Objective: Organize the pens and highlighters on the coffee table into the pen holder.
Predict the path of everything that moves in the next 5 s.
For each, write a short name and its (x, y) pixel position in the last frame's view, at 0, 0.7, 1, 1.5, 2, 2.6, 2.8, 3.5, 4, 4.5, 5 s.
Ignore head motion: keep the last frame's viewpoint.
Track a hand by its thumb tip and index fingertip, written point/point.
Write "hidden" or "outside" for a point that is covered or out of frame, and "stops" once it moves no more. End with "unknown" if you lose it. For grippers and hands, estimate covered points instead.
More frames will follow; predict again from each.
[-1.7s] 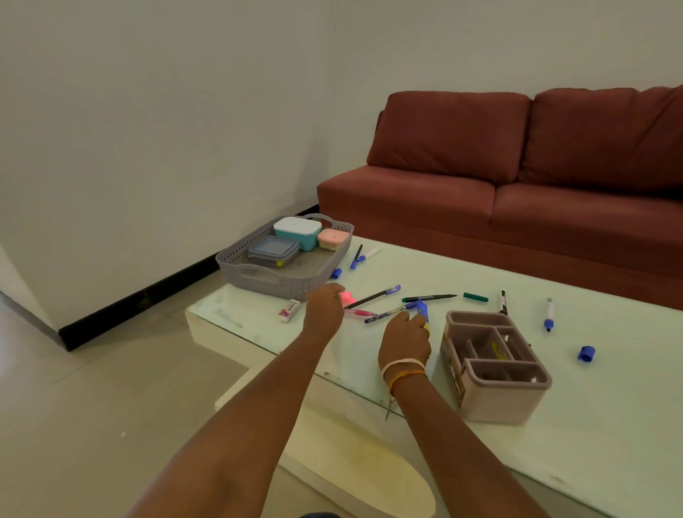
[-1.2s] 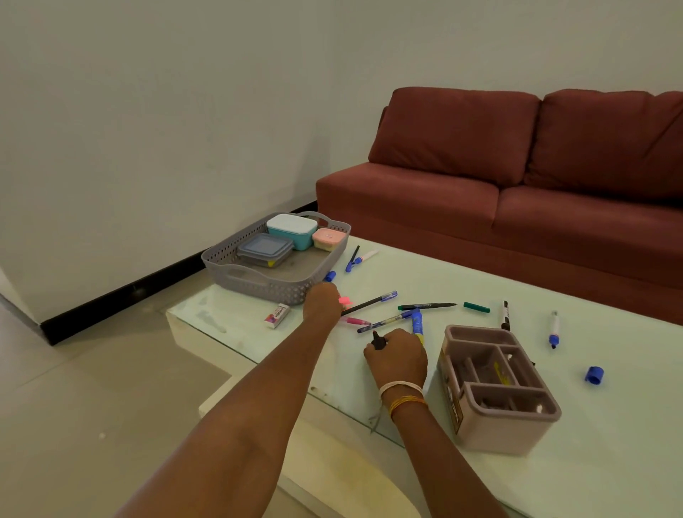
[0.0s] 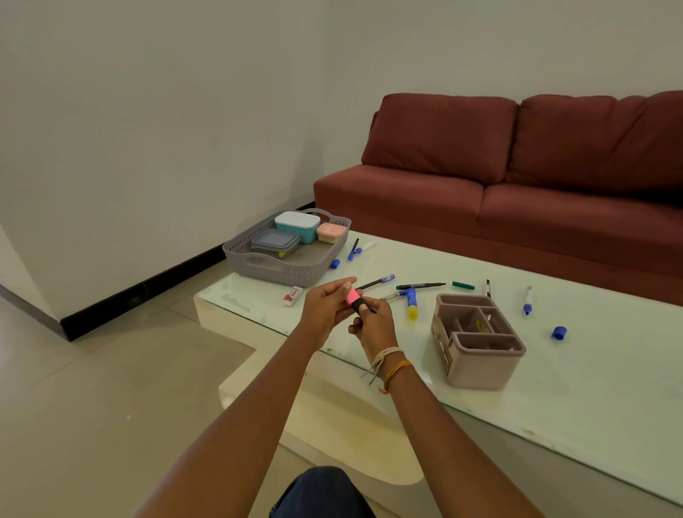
beige pen holder: (477, 343) (477, 343) (477, 343) (468, 350) (473, 341) (486, 328) stops
pink highlighter cap: (352, 296) (387, 291) (463, 272) (456, 320) (488, 325) stops
black highlighter body: (362, 308) (392, 304) (462, 300) hidden hidden hidden hidden hidden hidden hidden hidden
yellow and blue glue stick: (412, 303) (412, 303) (412, 303) (412, 303) (412, 303) (412, 298) (412, 297) (501, 293) (488, 311) stops
left hand: (348, 289)/(354, 282) (382, 281)/(391, 271) (438, 341)/(425, 298) (467, 371)/(433, 296) (459, 368)/(433, 303) (370, 319)/(377, 317) (357, 316)/(370, 311) (379, 331)/(391, 320) (379, 332)/(390, 324) (308, 313)/(310, 300) (296, 296)/(290, 301)
right hand: (362, 309)/(360, 301) (386, 291)/(384, 299) (457, 269)/(459, 266) (450, 296)/(474, 305) (487, 303)/(495, 298) (403, 294)/(402, 281) (402, 314)/(406, 304) (503, 279)/(514, 283) (491, 292)/(494, 286) (375, 315)/(368, 313) (372, 328)/(365, 327)

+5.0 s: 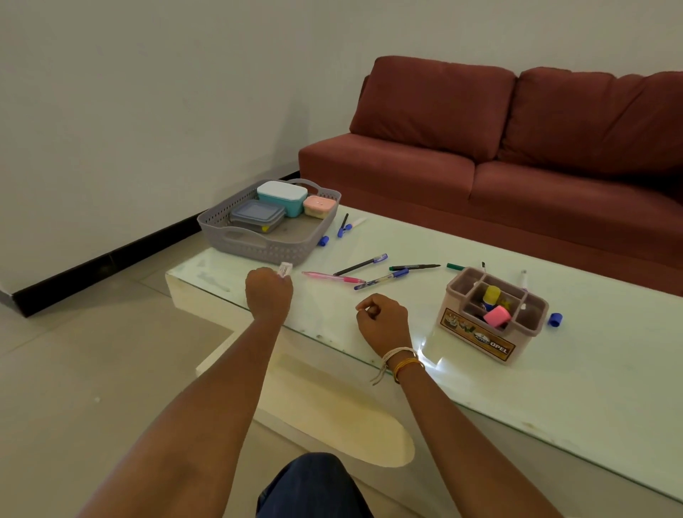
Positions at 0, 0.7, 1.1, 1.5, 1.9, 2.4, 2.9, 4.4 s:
white eraser in sleeve: (284, 270) (475, 276) (476, 302) (476, 311) stops
dark green pen: (414, 267) (414, 267) (414, 267) (414, 267) (414, 267) (403, 267) (426, 246) (367, 252)
green pen cap: (455, 266) (455, 266) (455, 266) (455, 266) (455, 266) (455, 266) (455, 266) (339, 264)
left hand: (282, 277)/(274, 281) (446, 334)/(427, 298) (435, 329)/(417, 299) (429, 321)/(415, 301) (346, 289)/(350, 290) (342, 279)/(346, 278) (350, 280)/(353, 279) (336, 272)/(347, 279)
right hand: (366, 313)/(358, 312) (473, 272)/(475, 261) (481, 291)/(480, 289) (514, 275)/(507, 277) (433, 250)/(426, 252) (415, 266)/(414, 260) (436, 254)/(440, 243) (337, 272)/(357, 273)

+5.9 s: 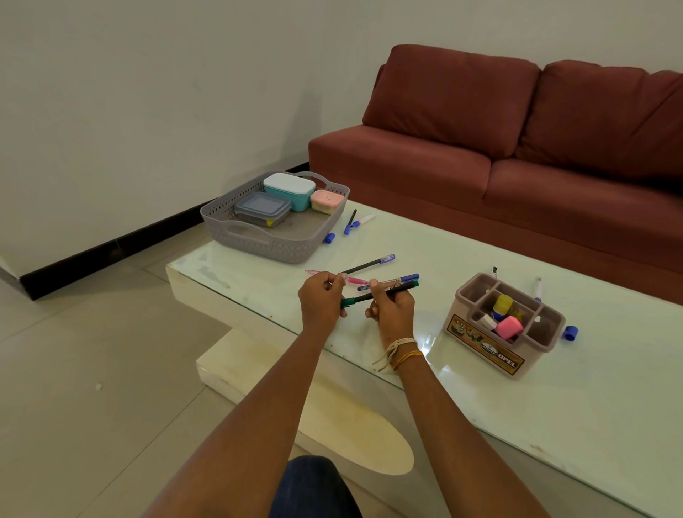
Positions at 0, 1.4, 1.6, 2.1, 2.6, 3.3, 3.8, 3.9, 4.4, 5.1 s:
dark green pen: (386, 292) (474, 248) (505, 273) (485, 281) stops
green pen cap: (349, 302) hidden (538, 240) (513, 251) (492, 261) stops
pink pen: (347, 280) (347, 280) (347, 280) (347, 280) (347, 280) (392, 234) (547, 268) (545, 267) (522, 285) (534, 303)
left hand: (340, 273)/(340, 284) (348, 278)/(350, 288) (349, 279)/(350, 288) (330, 293)/(341, 287) (315, 293)/(322, 278) (345, 299)/(362, 295) (373, 319)/(376, 298) (372, 320)/(375, 298) (373, 319)/(376, 298) (387, 309)/(397, 307)
right hand: (372, 281)/(370, 287) (496, 260)/(487, 257) (515, 256)/(520, 257) (486, 238)/(498, 234) (386, 272)/(380, 263) (402, 245)/(402, 247) (547, 230)/(546, 244) (548, 232)/(548, 245) (526, 259)/(526, 276) (528, 288)/(534, 296)

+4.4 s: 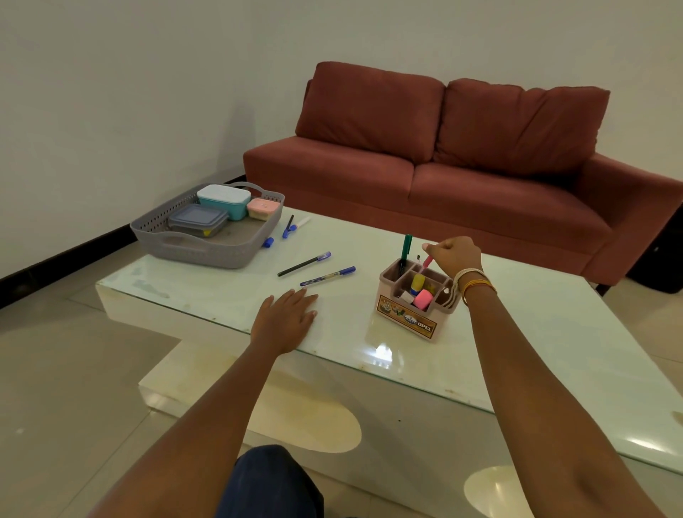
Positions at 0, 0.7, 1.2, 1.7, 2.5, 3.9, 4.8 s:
beige pen holder: (416, 301) (416, 301) (416, 301) (416, 301) (380, 307) stops
pink pen: (427, 263) (402, 294) stops
white marker with black tip: (418, 258) (418, 258) (445, 260) (474, 262) (425, 280) (303, 273) (310, 263)
black marker cap: hidden hidden hidden hidden (407, 289) (275, 289) (280, 284)
left hand: (311, 309)/(313, 291) (324, 299)/(333, 297) (349, 287)/(357, 288) (344, 290)/(351, 291) (334, 284)/(350, 280) (267, 289)/(271, 292) (269, 289)/(275, 289)
right hand: (430, 242)/(432, 256) (440, 268)/(446, 275) (415, 270)/(413, 271) (471, 270)/(470, 268) (423, 282)/(421, 281) (281, 266)/(282, 279) (298, 261)/(295, 271)

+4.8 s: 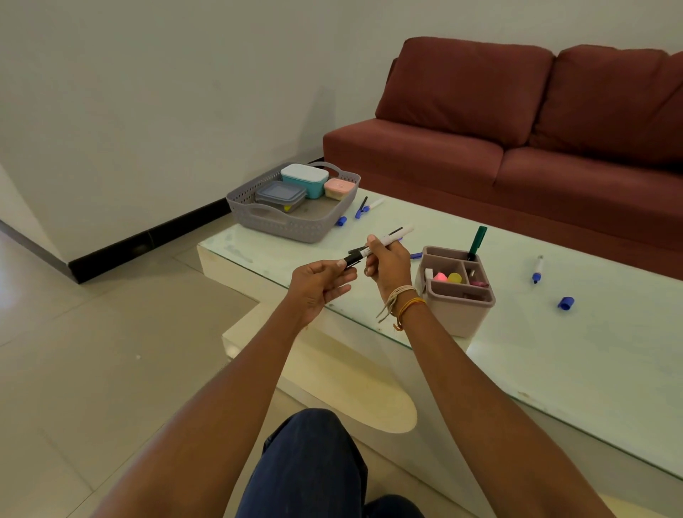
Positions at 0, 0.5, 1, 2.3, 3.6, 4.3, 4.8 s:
white marker with black tip: (382, 242) (393, 235) (449, 230) (477, 243) stops
black marker cap: (351, 260) (365, 254) (473, 239) (487, 245) stops
white marker with blue tip: (538, 269) (538, 269) hidden hidden (524, 208) (394, 231) (407, 234)
blue marker cap: (566, 303) (566, 303) (566, 303) (566, 303) (532, 226) (363, 254) (360, 249)
left hand: (341, 263)/(346, 263) (357, 262)/(361, 261) (389, 280)/(382, 275) (395, 274)/(392, 274) (389, 278)/(387, 280) (356, 253)/(365, 250) (353, 251)/(361, 249)
right hand: (371, 239)/(367, 247) (380, 233)/(371, 244) (460, 227)/(457, 238) (527, 261)/(536, 263) (515, 219)/(529, 231) (381, 231)/(385, 245) (383, 230)/(384, 236)

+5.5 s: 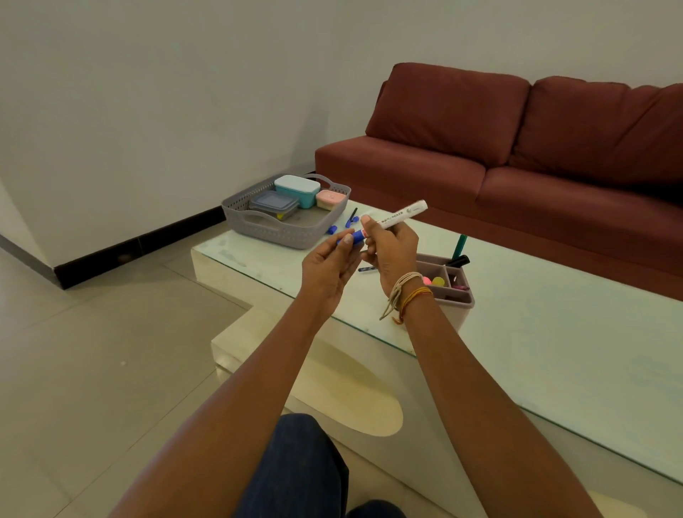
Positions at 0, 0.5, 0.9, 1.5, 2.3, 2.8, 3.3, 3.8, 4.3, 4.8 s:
beige pen holder: (444, 294) (444, 294) (444, 294) (444, 294) (465, 282) (465, 272) stops
white marker with blue tip: (395, 219) (414, 242) (456, 277) (429, 287) (498, 275) (498, 275) (498, 275) (498, 275) hidden hidden
blue marker cap: (357, 236) (442, 259) (462, 234) (435, 266) (505, 263) (505, 263) (505, 263) (505, 263) hidden hidden
blue ballpoint pen: (368, 269) (368, 269) (368, 269) (368, 269) (368, 269) (368, 269) (396, 259) (467, 218) (482, 240) (468, 240)
left hand: (349, 243)/(356, 234) (392, 308)/(379, 284) (383, 320)/(380, 296) (383, 319)/(380, 295) (360, 294)/(373, 292) (352, 267)/(350, 263) (364, 265)/(364, 265) (382, 284)/(376, 270) stops
right hand: (364, 216)/(366, 228) (433, 237)/(422, 245) (436, 247)/(458, 253) (449, 286)/(453, 282) (509, 273)/(509, 276) (502, 223)/(498, 218) (402, 273)/(406, 273) (468, 203)/(473, 208) (495, 209)/(501, 200) (475, 216)/(480, 207)

